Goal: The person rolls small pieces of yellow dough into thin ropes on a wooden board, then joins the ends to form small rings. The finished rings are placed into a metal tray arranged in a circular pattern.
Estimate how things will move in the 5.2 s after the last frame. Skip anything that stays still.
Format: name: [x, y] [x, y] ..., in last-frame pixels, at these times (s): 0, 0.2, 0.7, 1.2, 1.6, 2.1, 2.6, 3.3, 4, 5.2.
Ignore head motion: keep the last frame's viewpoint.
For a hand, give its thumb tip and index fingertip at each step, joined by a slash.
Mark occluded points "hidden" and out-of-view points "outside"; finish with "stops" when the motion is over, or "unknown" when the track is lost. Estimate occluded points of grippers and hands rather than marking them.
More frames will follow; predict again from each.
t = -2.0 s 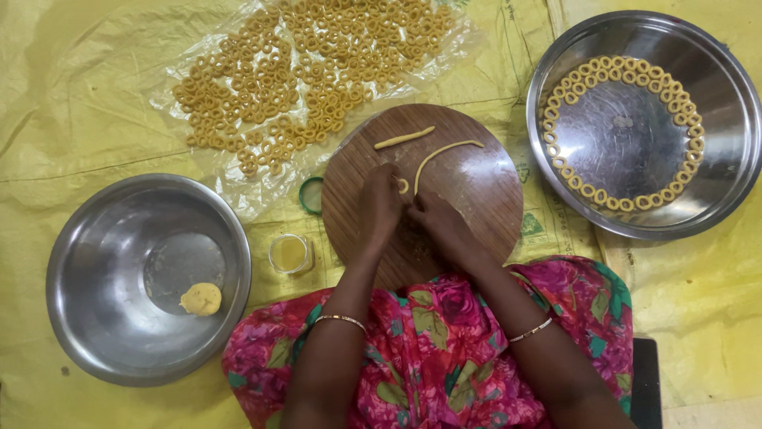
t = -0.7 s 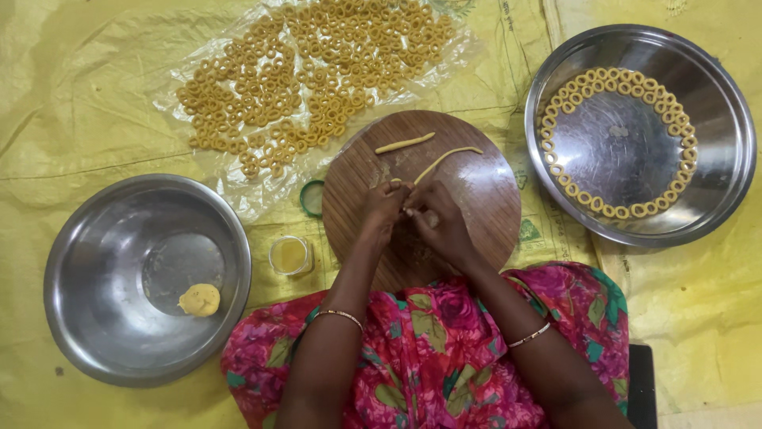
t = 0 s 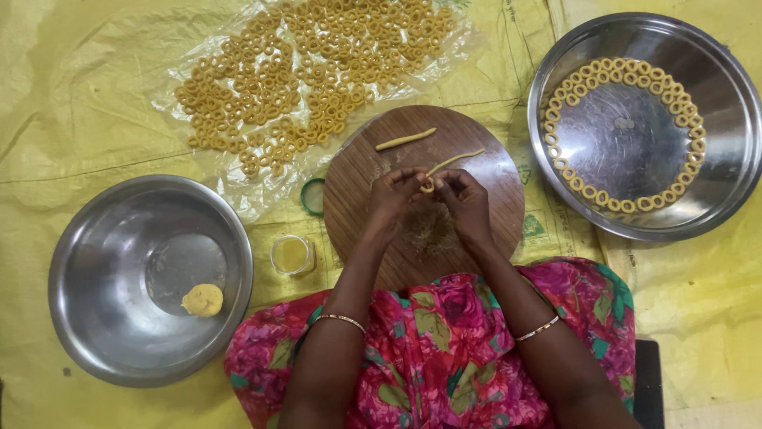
long thin dough rope: [450, 161] [451, 161] [456, 162] [456, 166] [461, 166] [460, 173] [457, 175] [471, 164] stops
small dough ring: [426, 186] [427, 187] [427, 189] [429, 189] [428, 185] [405, 169] [417, 174] [429, 184] stops
left hand: [423, 176]/[424, 171] [422, 177]/[424, 171] [425, 180]/[426, 175] [430, 183]/[430, 178] [430, 182]/[426, 176] [403, 162]/[402, 157] [414, 168]/[411, 164] [427, 179]/[427, 176] [423, 177]/[423, 166] [421, 177]/[424, 168]
right hand: [438, 181]/[436, 178] [438, 182]/[435, 178] [436, 184]/[435, 179] [445, 181]/[440, 174] [434, 188]/[432, 180] [424, 205]/[425, 198] [434, 184]/[434, 178] [443, 182]/[442, 174] stops

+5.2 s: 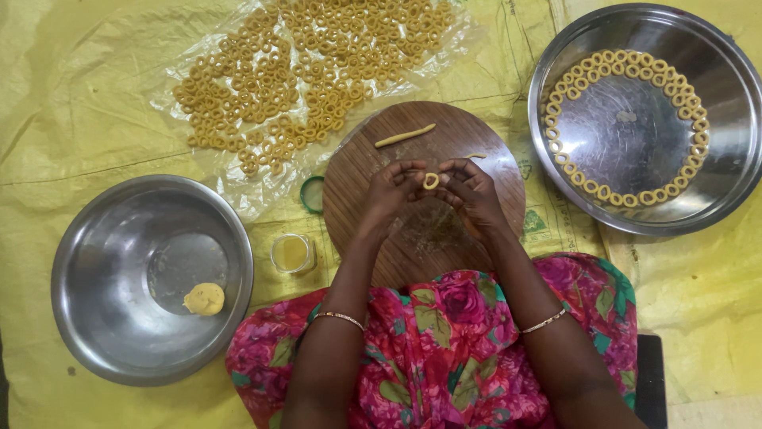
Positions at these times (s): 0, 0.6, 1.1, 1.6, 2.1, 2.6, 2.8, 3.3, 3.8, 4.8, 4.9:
long thin dough rope: [472, 156] [472, 156] [472, 156] [472, 156] [472, 156] [472, 156] [472, 156] [452, 166] [461, 175] [428, 168] [429, 171]
small dough ring: [431, 181] [430, 180] [390, 162] [419, 175] [428, 174] [428, 175] [397, 164] [391, 162] stops
left hand: [422, 174]/[424, 165] [420, 175]/[422, 163] [386, 159]/[383, 154] [414, 171]/[410, 163] [422, 173]/[422, 166] [418, 169]/[419, 163] [391, 164]/[392, 156] [381, 164]/[383, 151] [409, 172]/[420, 182] [422, 169]/[424, 163] [423, 170]/[426, 165]
right hand: [444, 178]/[444, 168] [444, 177]/[443, 168] [436, 184]/[434, 175] [438, 175]/[428, 169] [431, 179]/[430, 170] [442, 174]/[437, 165] [438, 183]/[436, 172] [414, 210]/[410, 195] [417, 208]/[417, 193] [440, 178]/[437, 172] [439, 179]/[436, 171]

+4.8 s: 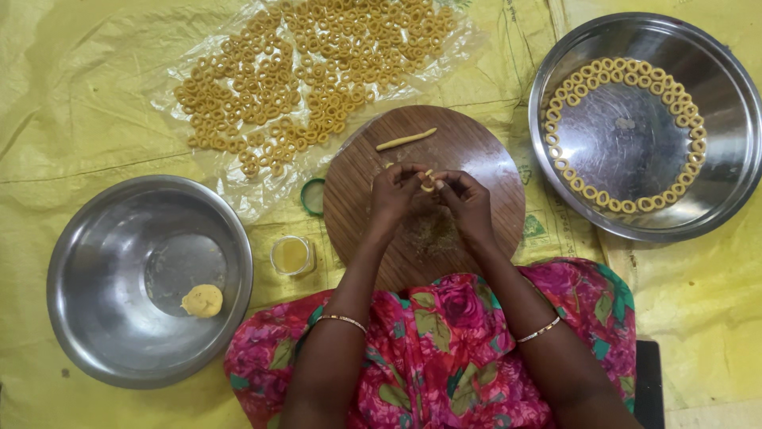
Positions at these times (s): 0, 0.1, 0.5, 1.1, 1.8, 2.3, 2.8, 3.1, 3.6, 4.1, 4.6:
long thin dough rope: [430, 175] [431, 177] [434, 183] [441, 180] [441, 189] [439, 200] [425, 212] stops
small dough ring: [427, 185] [427, 187] [428, 187] [427, 189] [428, 187] [411, 175] [426, 185] stops
left hand: [422, 175]/[423, 169] [423, 176]/[425, 171] [425, 177]/[428, 172] [426, 179]/[425, 174] [425, 183]/[424, 174] [407, 164]/[406, 158] [423, 173]/[421, 171] [426, 177]/[427, 176] [426, 181]/[425, 171] [427, 185]/[428, 173] [430, 188]/[427, 179]

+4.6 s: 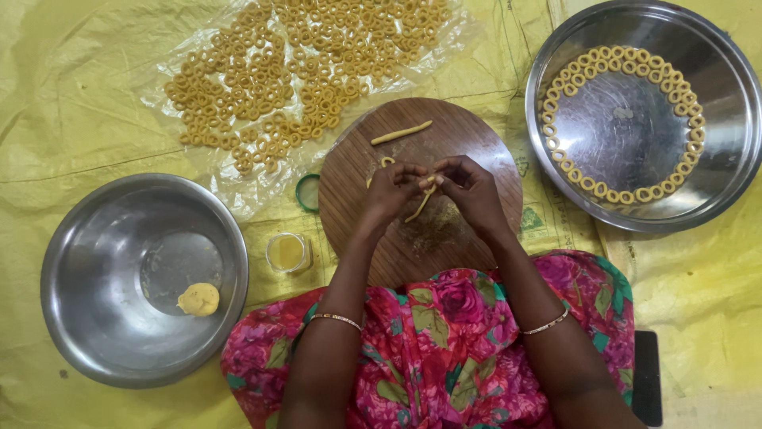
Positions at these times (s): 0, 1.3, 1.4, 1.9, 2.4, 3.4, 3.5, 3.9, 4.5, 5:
long thin dough rope: [421, 206] [421, 206] [421, 206] [421, 206] [421, 206] [421, 206] [421, 206] [436, 179] [438, 176] [427, 174]
small dough ring: [427, 181] [430, 170] [430, 170] [429, 169] [432, 168] [430, 168] [420, 166] [395, 175] stops
left hand: [427, 180]/[425, 171] [416, 167]/[417, 156] [418, 167]/[422, 158] [426, 171]/[424, 160] [420, 168]/[424, 158] [420, 169]/[417, 155] [412, 168]/[410, 154] [375, 168]/[378, 160] [382, 164]/[384, 158] [407, 171]/[412, 177]
right hand: [439, 178]/[437, 169] [441, 173]/[437, 169] [440, 173]/[437, 168] [436, 174]/[436, 167] [444, 170]/[441, 163] [441, 170]/[439, 161] [445, 169]/[444, 160] [414, 223]/[406, 208] [421, 211]/[417, 201] [423, 203]/[424, 192]

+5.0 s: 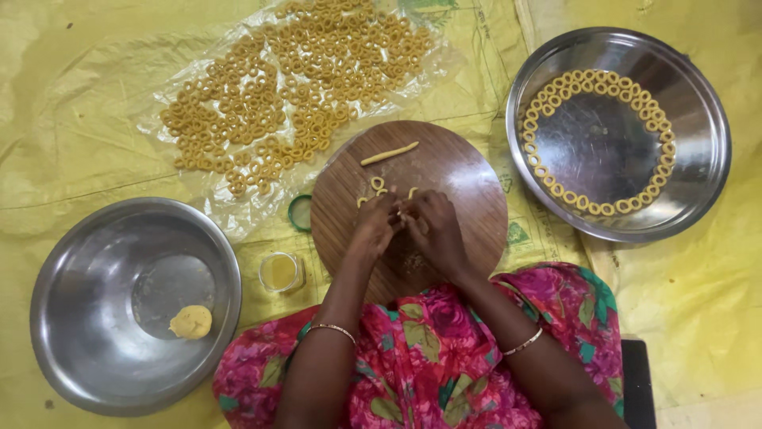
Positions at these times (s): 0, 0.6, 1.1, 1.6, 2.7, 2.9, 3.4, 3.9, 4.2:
small dough ring: hidden hidden [410, 196] [408, 196] [413, 193] [406, 191] [388, 187] [407, 193] [409, 195]
left hand: [393, 190]/[398, 196] [398, 188]/[399, 182] [402, 188]/[400, 178] [402, 186]/[405, 182] [411, 196]/[412, 188] [411, 202]/[413, 192] [388, 181]/[384, 174] [402, 187]/[401, 182] [405, 189]/[406, 184]
right hand: [409, 221]/[409, 210] [427, 193]/[425, 187] [421, 196]/[419, 189] [418, 196]/[416, 189] [420, 199]/[419, 190] [420, 202]/[419, 193] [431, 196]/[431, 187] [417, 195]/[417, 187] [420, 194]/[417, 188]

